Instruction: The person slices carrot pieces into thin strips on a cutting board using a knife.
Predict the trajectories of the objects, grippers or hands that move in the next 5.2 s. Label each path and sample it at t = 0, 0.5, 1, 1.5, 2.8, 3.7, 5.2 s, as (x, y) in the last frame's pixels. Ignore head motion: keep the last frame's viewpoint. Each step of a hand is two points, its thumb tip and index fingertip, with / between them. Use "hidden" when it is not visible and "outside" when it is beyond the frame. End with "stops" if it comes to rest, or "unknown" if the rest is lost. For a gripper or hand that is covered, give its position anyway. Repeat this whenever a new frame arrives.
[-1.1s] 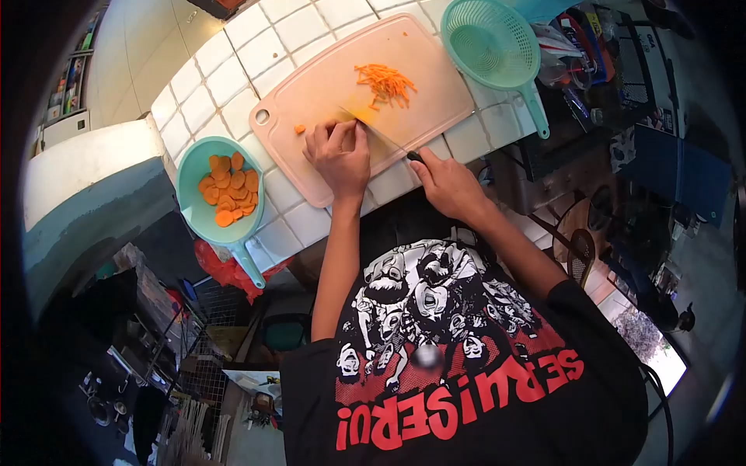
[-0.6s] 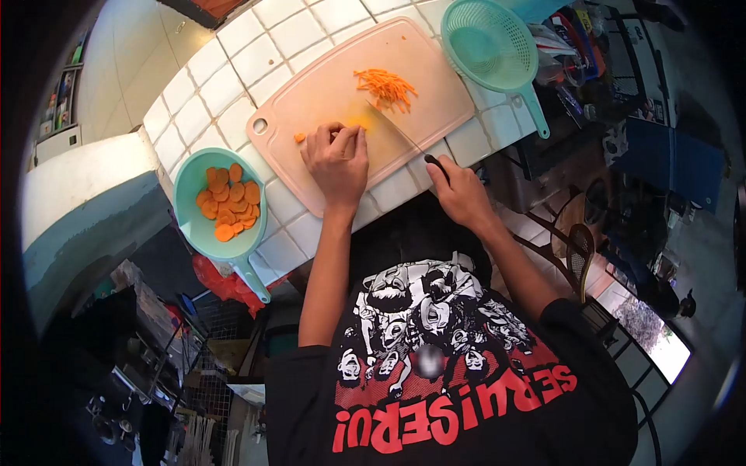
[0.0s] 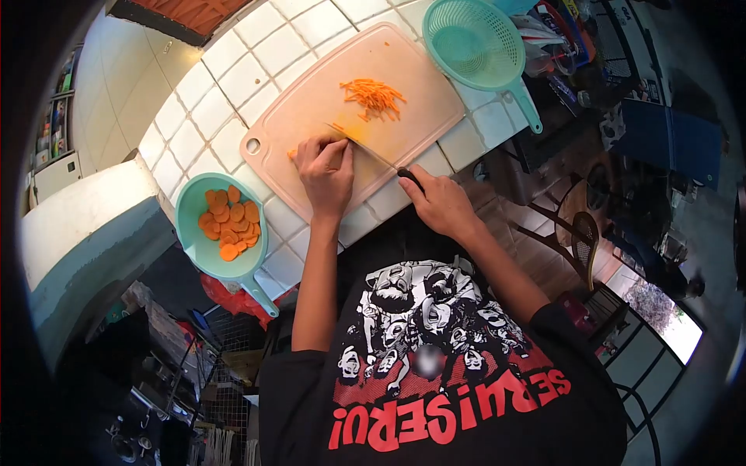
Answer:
black-handled kitchen knife: (379, 158) (389, 158) (377, 160) (388, 152) (372, 164) (374, 166) (383, 173)
right hand: (403, 181)/(414, 180) (411, 180)/(424, 184) (399, 182)/(412, 180) (407, 178)/(419, 184) (390, 189)/(404, 194) (392, 195)/(402, 200) (400, 198)/(410, 204)

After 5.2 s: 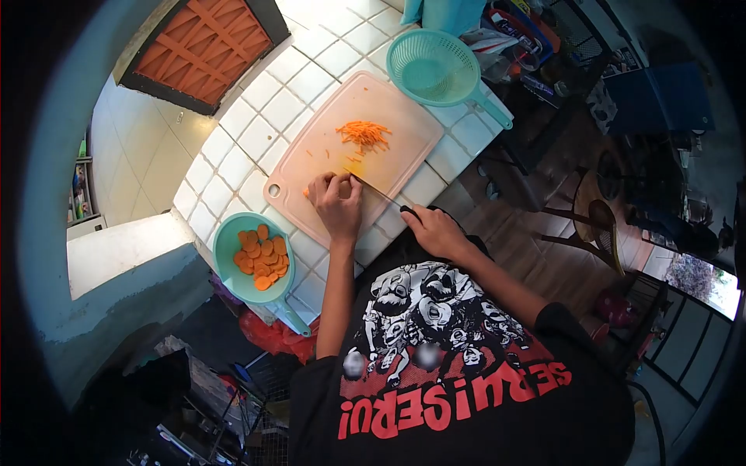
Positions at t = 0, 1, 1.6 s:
black-handled kitchen knife: (386, 197) (402, 119) (394, 123)
left hand: (352, 179)/(347, 178) (362, 149)/(330, 133) (380, 143)/(357, 126)
right hand: (403, 215)/(416, 221) (419, 142)/(425, 153) (417, 141)/(423, 156)

